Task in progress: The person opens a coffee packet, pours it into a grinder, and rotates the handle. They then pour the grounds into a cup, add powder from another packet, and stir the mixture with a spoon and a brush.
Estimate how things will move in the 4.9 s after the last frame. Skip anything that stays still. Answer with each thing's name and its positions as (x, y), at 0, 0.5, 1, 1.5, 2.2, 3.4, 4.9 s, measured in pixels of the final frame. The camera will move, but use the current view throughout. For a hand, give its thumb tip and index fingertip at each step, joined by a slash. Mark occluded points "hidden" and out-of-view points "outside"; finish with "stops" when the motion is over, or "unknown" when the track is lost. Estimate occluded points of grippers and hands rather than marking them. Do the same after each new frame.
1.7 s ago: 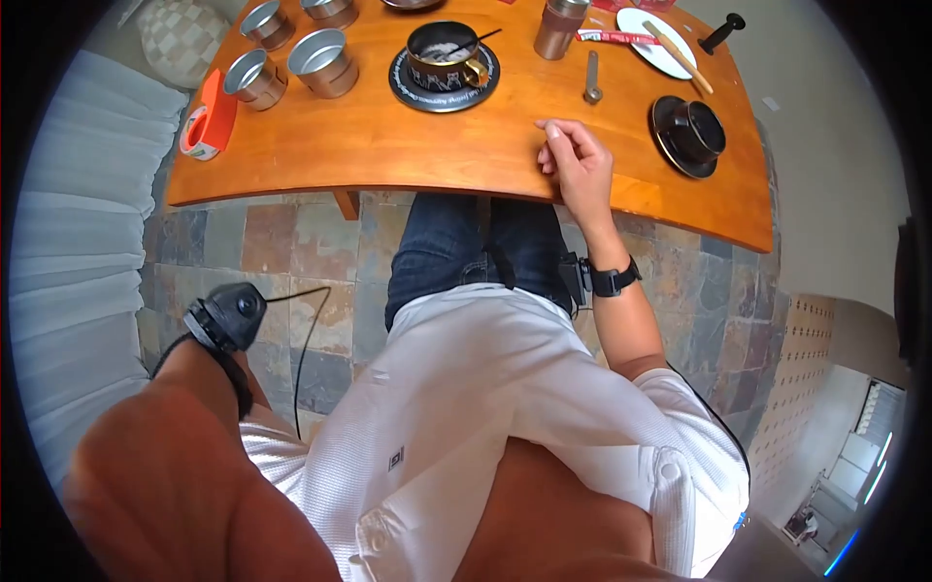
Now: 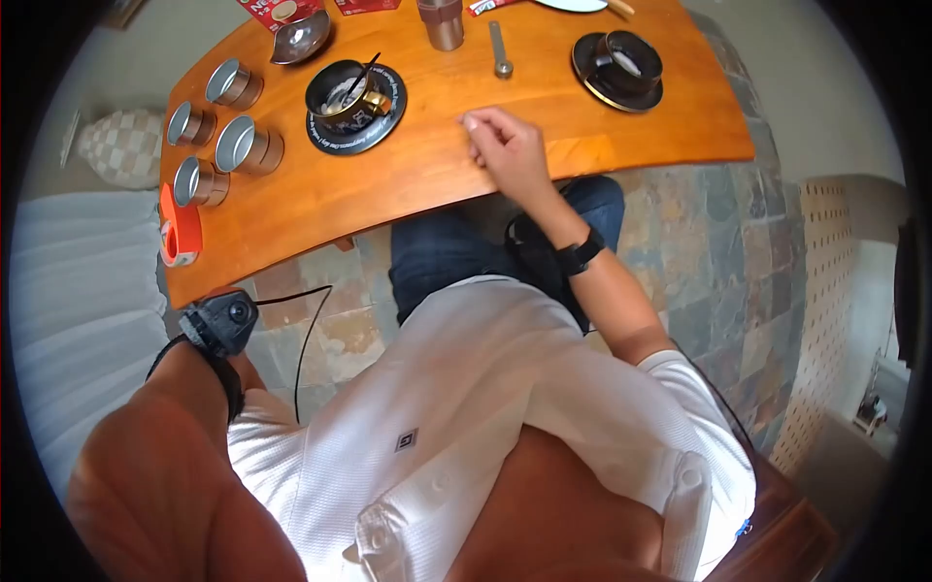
wooden-handled brush: (612, 3) (612, 3) (612, 3) (612, 3) (612, 3) (612, 3) (719, 1)
left hand: outside/(252, 575) outside (210, 496)/(247, 456) (344, 205)/(325, 197) (319, 184)/(323, 216) (324, 183)/(324, 190) (589, 66)/(579, 49)
right hand: (466, 122)/(460, 126) (464, 130)/(454, 135) (463, 130)/(456, 132) (455, 135)/(451, 137) (457, 133)/(453, 135) (516, 91)/(509, 88) outside

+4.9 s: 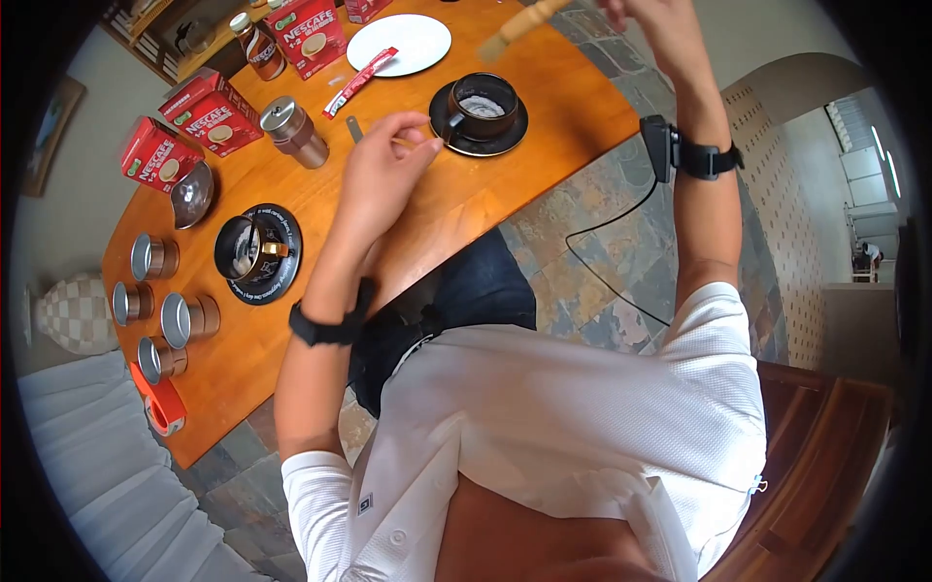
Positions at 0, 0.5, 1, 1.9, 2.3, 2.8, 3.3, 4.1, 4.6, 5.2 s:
wooden-handled brush: (536, 15) (505, 77) (498, 70) (503, 78) (485, 72) (495, 81) (494, 67) (490, 58) (492, 68) (497, 69)
left hand: (437, 146)/(424, 130) (462, 123)/(456, 134) stops
right hand: outside (517, 77)/(510, 58) (518, 60)/(520, 46) (505, 70)/(517, 62) (491, 70)/(492, 52) (503, 79)/(511, 65) (497, 53)/(512, 37) (497, 30)/(522, 24) (488, 41)/(502, 37) (492, 39)/(508, 34)

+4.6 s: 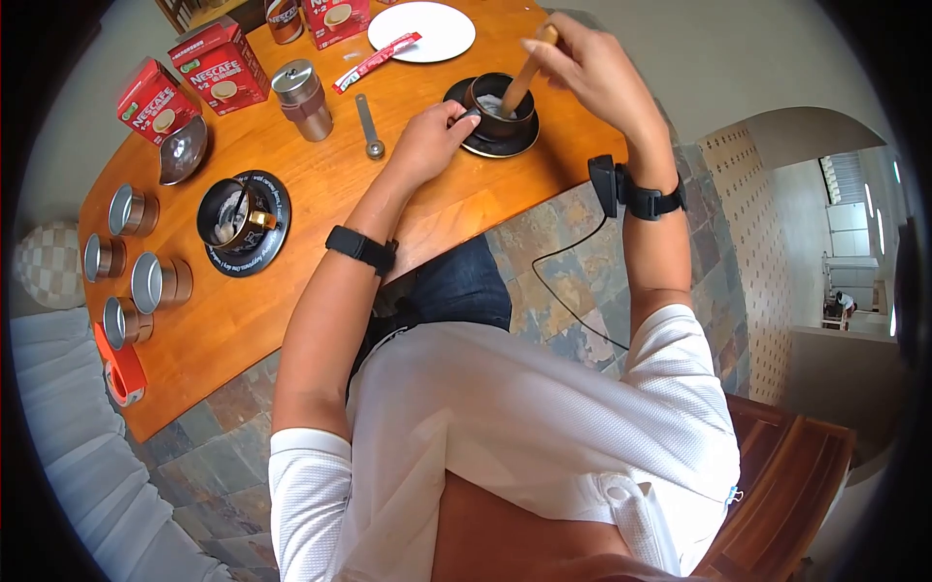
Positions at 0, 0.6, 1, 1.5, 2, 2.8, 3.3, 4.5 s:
wooden-handled brush: (527, 71) (534, 74) (541, 31) (198, 164) (162, 207) (173, 210) (172, 194) (467, 20)
left hand: (476, 119)/(464, 127) (476, 118)/(463, 127) (456, 129)/(440, 113) (288, 270)/(270, 247) (289, 248)/(271, 223) stops
right hand: (528, 44)/(540, 43) (534, 43)/(548, 41) (577, 13)/(572, 7) (187, 144)/(189, 127) (141, 213)/(141, 192) (137, 209)/(146, 184) (136, 190)/(144, 169) (498, 22)/(502, 21)

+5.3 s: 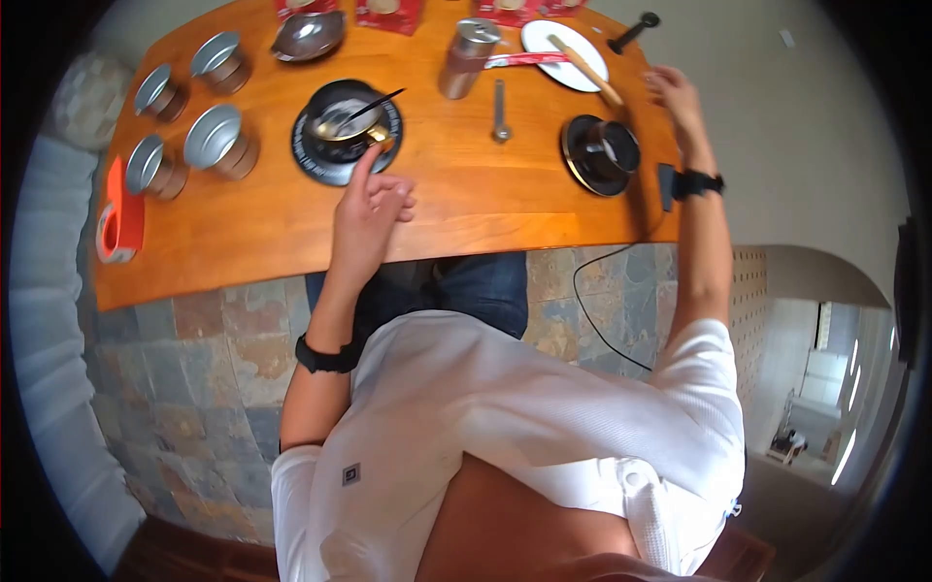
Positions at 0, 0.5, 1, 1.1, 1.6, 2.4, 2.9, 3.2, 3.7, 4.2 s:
black patterned cup with gold handle: (345, 122) (345, 119) (337, 61) (336, 49) outside outside outside outside outside outside
thin black-handled spoon: (370, 106) (370, 106) (381, 97) (386, 98) hidden hidden outside outside outside outside
left hand: (400, 186)/(380, 149) (292, 211)/(288, 186) (389, 100)/(382, 82) (392, 97)/(384, 85) outside outside outside outside outside outside
right hand: (648, 73)/(651, 68) (371, 140)/(382, 143) (379, 132)/(373, 156) (380, 129)/(372, 153) outside/(345, 21) outside/(335, 0) (325, 2)/(340, 4) (327, 3)/(341, 5) outside outside

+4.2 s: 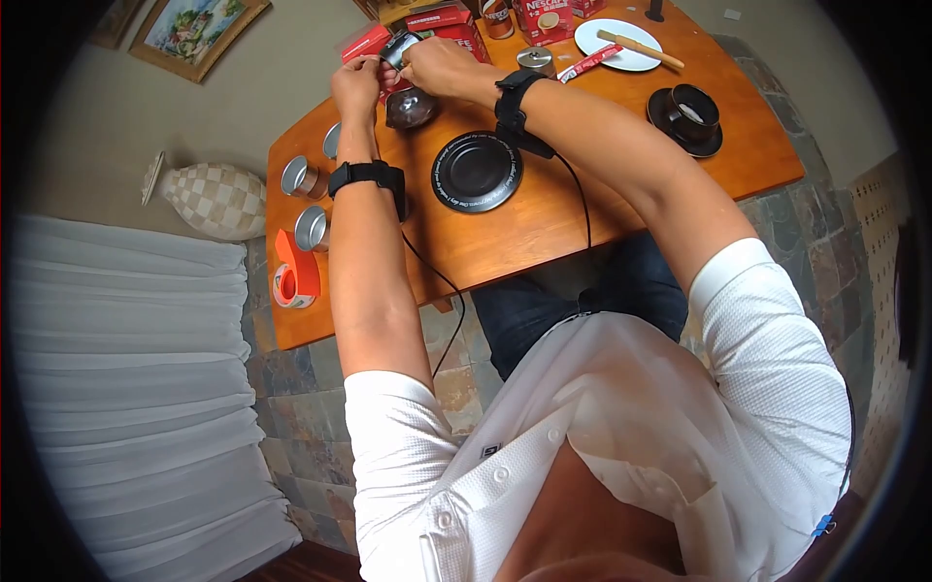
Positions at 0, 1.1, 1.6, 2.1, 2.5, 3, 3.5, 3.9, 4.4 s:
black patterned cup with gold handle: (402, 51) (400, 49) (396, 52) (426, 111) (467, 157) stops
thin black-handled spoon: (384, 61) (384, 61) (380, 63) (405, 110) (446, 147) stops
left hand: (375, 55)/(383, 57) (372, 54)/(380, 57) (368, 55)/(375, 59) (398, 72)/(398, 84) (434, 112)/(433, 127) (442, 113)/(441, 127) (441, 113)/(439, 125) (443, 116)/(439, 127) (453, 121)/(444, 126)
right hand: (403, 74)/(414, 69) (400, 78)/(412, 71) (398, 78)/(408, 73) (435, 101)/(450, 118) (492, 141)/(507, 160) (493, 148)/(510, 164) (493, 147)/(499, 163) (494, 153)/(500, 166) (498, 157)/(506, 163)

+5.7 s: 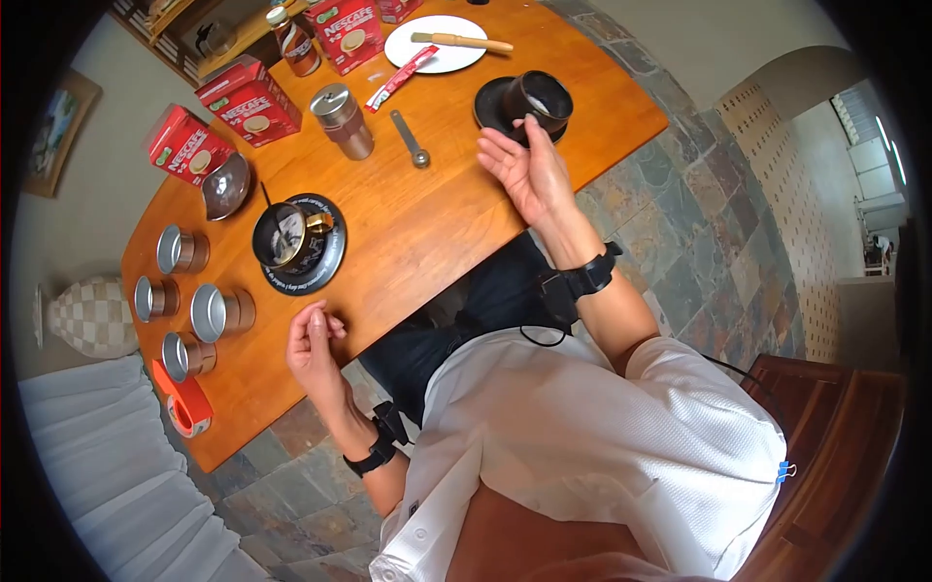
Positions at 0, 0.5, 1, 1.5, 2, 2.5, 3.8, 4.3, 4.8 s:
plain black cup: (536, 105) (499, 102) (217, 142) (206, 150) (196, 156) (203, 160) (206, 143) (201, 146) (195, 147)
left hand: (315, 313)/(322, 302) (254, 340)/(261, 322) (180, 189)/(174, 181) (238, 188)/(224, 183) (222, 171)/(225, 170) (232, 165)/(234, 161) (225, 165)/(229, 156) (223, 167)/(225, 159) (219, 172)/(225, 163)
right hand: (531, 115)/(515, 124) (537, 119)/(525, 139) (228, 130)/(243, 150) (199, 146)/(220, 157) (192, 169)/(215, 172) (194, 162)/(215, 154) (194, 169)/(212, 148) (188, 177)/(209, 156) (188, 180)/(206, 162)

